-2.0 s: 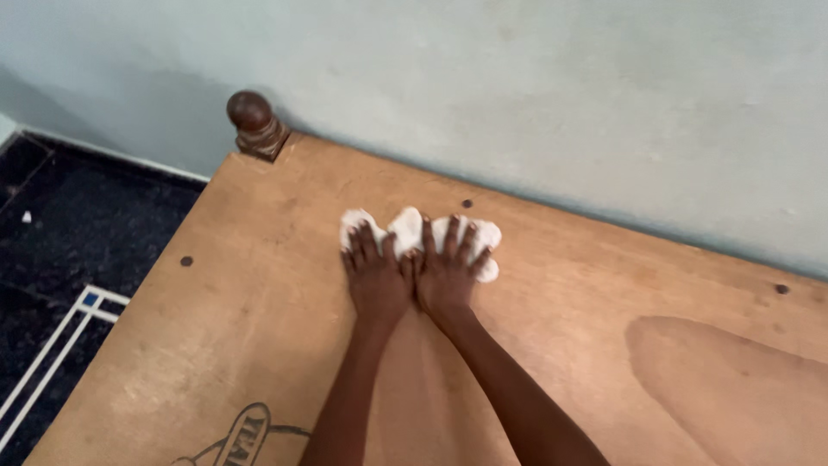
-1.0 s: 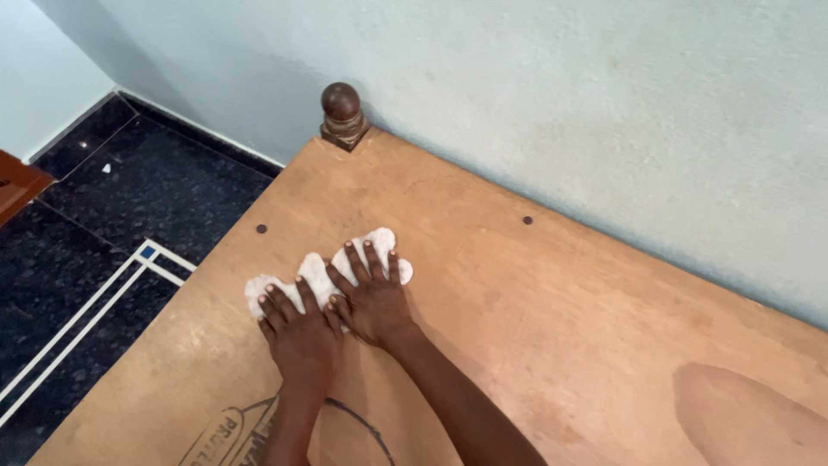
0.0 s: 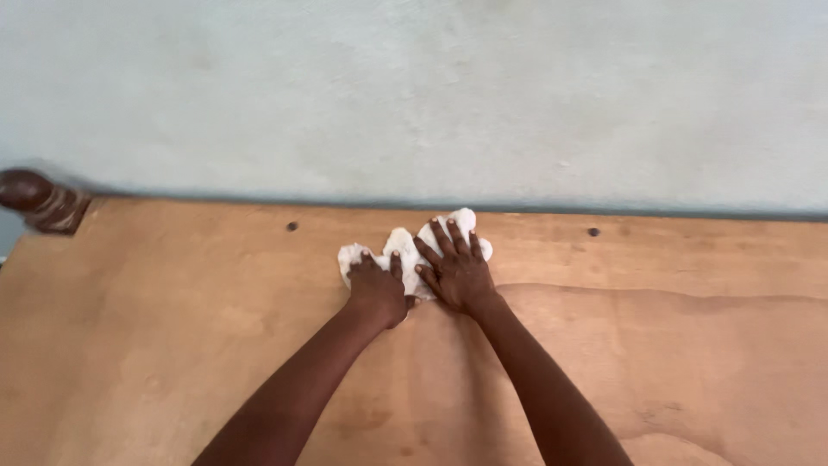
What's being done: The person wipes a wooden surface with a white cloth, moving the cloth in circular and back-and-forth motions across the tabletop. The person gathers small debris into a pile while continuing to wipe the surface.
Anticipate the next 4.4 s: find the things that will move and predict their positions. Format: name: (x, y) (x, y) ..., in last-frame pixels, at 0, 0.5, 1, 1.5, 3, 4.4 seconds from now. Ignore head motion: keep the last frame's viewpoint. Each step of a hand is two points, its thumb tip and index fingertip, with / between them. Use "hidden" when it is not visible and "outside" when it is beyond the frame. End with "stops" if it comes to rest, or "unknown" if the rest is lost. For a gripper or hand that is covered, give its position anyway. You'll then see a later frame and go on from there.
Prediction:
white cloth: (414, 258) (529, 250) (650, 236) (570, 268) (352, 351) outside
left hand: (416, 298)/(393, 250) (548, 280)/(508, 243) (662, 260)/(626, 229) (567, 268)/(539, 250) (343, 359)/(327, 317) outside
right hand: (418, 268)/(416, 238) (535, 264)/(532, 233) (651, 247)/(649, 220) (557, 298)/(572, 256) (339, 380)/(354, 335) outside

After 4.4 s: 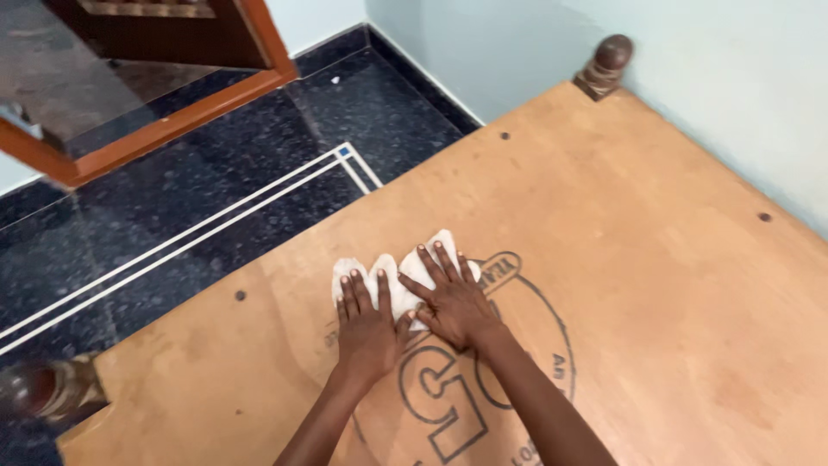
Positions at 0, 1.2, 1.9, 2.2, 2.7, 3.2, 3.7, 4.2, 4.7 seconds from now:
white cloth: (404, 283) outside (775, 381) (658, 353) (487, 290) (331, 253) (440, 206) (633, 215) (785, 260)
left hand: (412, 311)/(379, 271) outside (768, 384)/(754, 340) (661, 342)/(649, 301) (486, 281)/(480, 234) (322, 272)/(291, 243) (437, 229)/(412, 201) (637, 265)/(613, 218) (785, 314)/(765, 257)
right hand: (419, 310)/(401, 273) outside (730, 395)/(792, 380) (596, 385)/(646, 356) (443, 339)/(477, 301) (318, 257)/(344, 227) (429, 209)/(453, 175) (617, 210)/(643, 181) (769, 244)/(806, 221)

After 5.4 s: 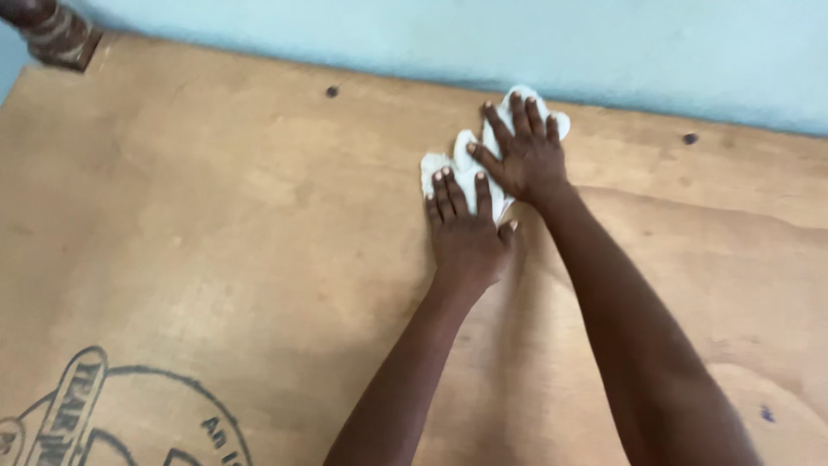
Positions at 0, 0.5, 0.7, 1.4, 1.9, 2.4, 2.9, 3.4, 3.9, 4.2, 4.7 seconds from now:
white cloth: (489, 158) (584, 193) (626, 203) (775, 195) outside (660, 195) (585, 179) (419, 166) (280, 136) (194, 132) (131, 157)
left hand: (514, 223)/(477, 174) (616, 253)/(579, 209) (667, 266)/(624, 222) (814, 267)/(777, 216) outside (634, 199)/(636, 176) (566, 197)/(585, 153) (422, 177)/(425, 144) (291, 123)/(290, 103) (209, 109)/(195, 83) (137, 133)/(104, 115)
right hand: (474, 151)/(490, 104) (569, 181)/(573, 137) (610, 199)/(606, 154) (757, 188)/(759, 142) outside (658, 268)/(663, 210) (603, 225)/(590, 181) (423, 214)/(425, 168) (267, 189)/(275, 136) (197, 174)/(198, 121) (153, 189)/(137, 145)

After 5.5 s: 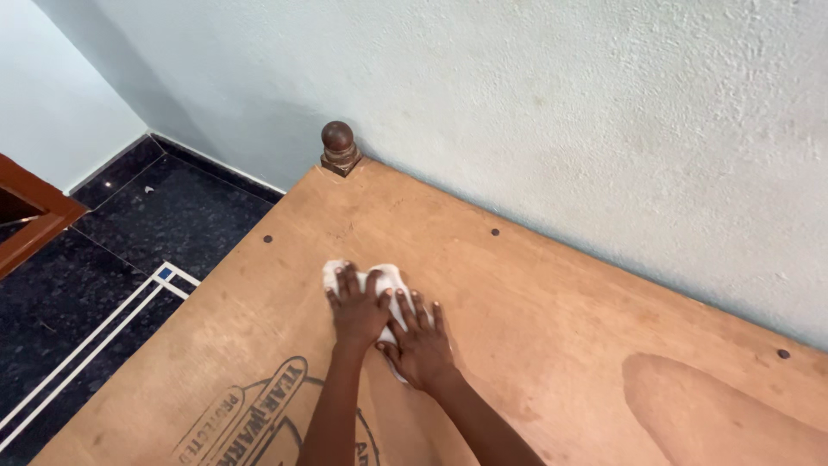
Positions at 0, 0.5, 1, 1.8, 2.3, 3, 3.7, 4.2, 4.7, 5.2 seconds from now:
white cloth: (378, 308) (420, 316) (289, 304) outside outside outside (293, 369) (441, 313) (538, 340) (603, 342)
left hand: (390, 293)/(375, 270) (438, 316)/(434, 292) (308, 294)/(297, 275) outside outside outside (374, 417)/(333, 391) (496, 384)/(479, 352) (556, 436)/(551, 380) (626, 447)/(609, 387)
right hand: (380, 343)/(388, 305) (395, 365)/(421, 330) (282, 355)/(294, 316) outside outside outside (293, 386)/(267, 349) (435, 321)/(414, 288) (523, 348)/(530, 301) (583, 338)/(595, 303)

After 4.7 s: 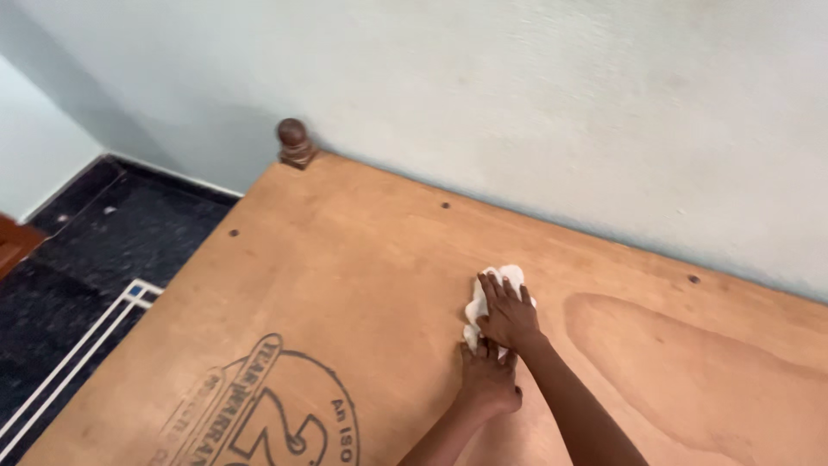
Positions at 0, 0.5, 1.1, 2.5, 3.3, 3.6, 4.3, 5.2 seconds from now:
white cloth: (493, 311) (549, 304) (598, 308) (638, 324) (761, 341) outside outside outside
left hand: (516, 394)/(508, 346) (575, 394)/(558, 344) (612, 404)/(603, 349) (612, 425)/(626, 372) outside/(781, 403) outside outside outside
right hand: (481, 320)/(483, 276) (532, 303)/(540, 270) (579, 302)/(586, 270) (608, 326)/(623, 290) (729, 336)/(732, 298) outside outside outside

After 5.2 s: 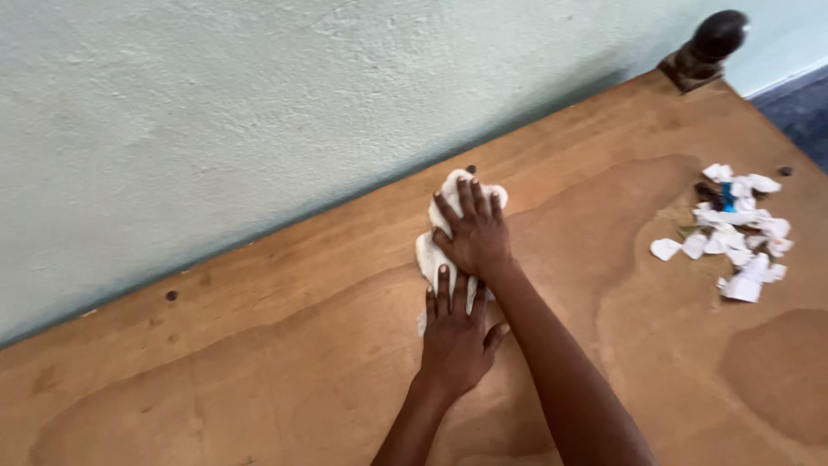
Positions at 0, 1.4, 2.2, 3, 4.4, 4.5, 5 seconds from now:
white cloth: (453, 249) (746, 289) (471, 376) (635, 346) (784, 361) (755, 402) (513, 410)
left hand: (502, 327)/(479, 279) (599, 313)/(582, 288) (413, 304)/(423, 300) (576, 400)/(567, 352) (670, 422)/(675, 399) (653, 410)/(658, 391) (492, 343)/(484, 315)
right hand: (433, 234)/(438, 193) outside (457, 383)/(456, 329) (663, 359)/(662, 320) (825, 382)/outside (782, 409)/(823, 377) (502, 410)/(500, 360)

